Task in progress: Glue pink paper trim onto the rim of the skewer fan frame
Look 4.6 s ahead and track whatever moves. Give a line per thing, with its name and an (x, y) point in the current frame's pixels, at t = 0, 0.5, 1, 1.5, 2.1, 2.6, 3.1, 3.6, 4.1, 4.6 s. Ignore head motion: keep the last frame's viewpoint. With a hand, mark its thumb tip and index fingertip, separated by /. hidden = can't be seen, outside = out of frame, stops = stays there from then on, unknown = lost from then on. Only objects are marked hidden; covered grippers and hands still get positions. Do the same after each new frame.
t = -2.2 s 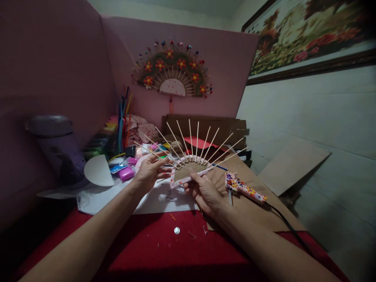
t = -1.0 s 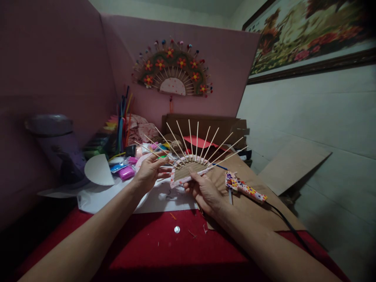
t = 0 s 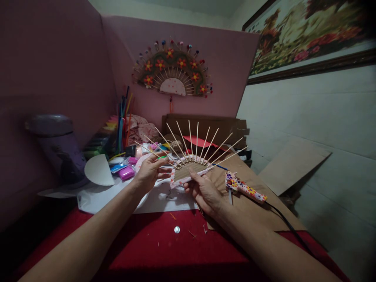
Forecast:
left hand: (170, 159)/(168, 153) (170, 159)/(168, 153) (170, 159)/(168, 153) (170, 159)/(168, 153) (169, 155)/(169, 155) (170, 158)/(170, 159) (170, 158)/(170, 161) stops

